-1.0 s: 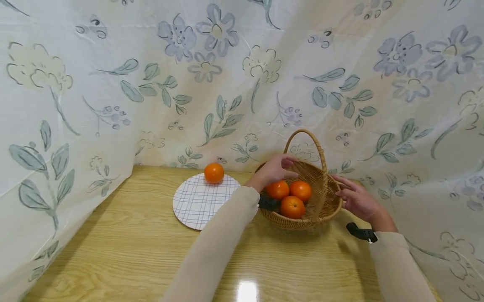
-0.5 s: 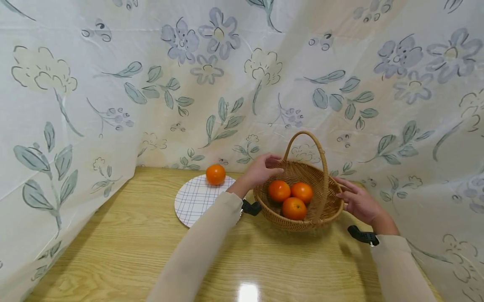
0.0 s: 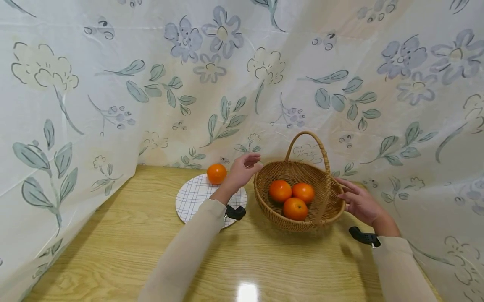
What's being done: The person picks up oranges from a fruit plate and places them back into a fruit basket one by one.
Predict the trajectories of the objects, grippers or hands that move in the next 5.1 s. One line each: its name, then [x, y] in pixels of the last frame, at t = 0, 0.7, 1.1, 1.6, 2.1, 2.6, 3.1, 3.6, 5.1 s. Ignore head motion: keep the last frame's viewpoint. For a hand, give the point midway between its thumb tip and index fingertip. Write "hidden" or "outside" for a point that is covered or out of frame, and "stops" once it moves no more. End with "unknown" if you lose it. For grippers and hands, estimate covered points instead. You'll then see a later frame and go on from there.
orange: [217, 174] [217, 174] [217, 174] [217, 175] [217, 172] [218, 172] [223, 172] [230, 170] [275, 164]
left hand: [263, 161] [239, 169] [228, 166] [222, 167] [222, 170] [222, 171] [228, 170] [235, 169] [283, 161]

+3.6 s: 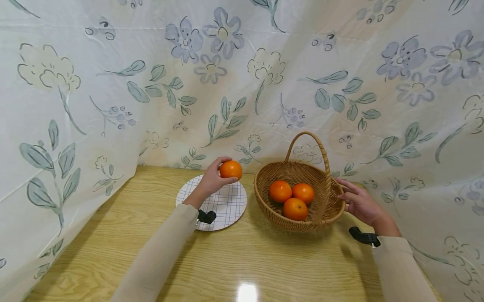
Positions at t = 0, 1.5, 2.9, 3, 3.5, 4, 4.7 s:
orange: [231, 170] [275, 164] [290, 167] [290, 167] [291, 172] [298, 179] [298, 179]
left hand: [236, 169] [283, 161] [296, 164] [296, 164] [295, 167] [289, 162] [268, 157]

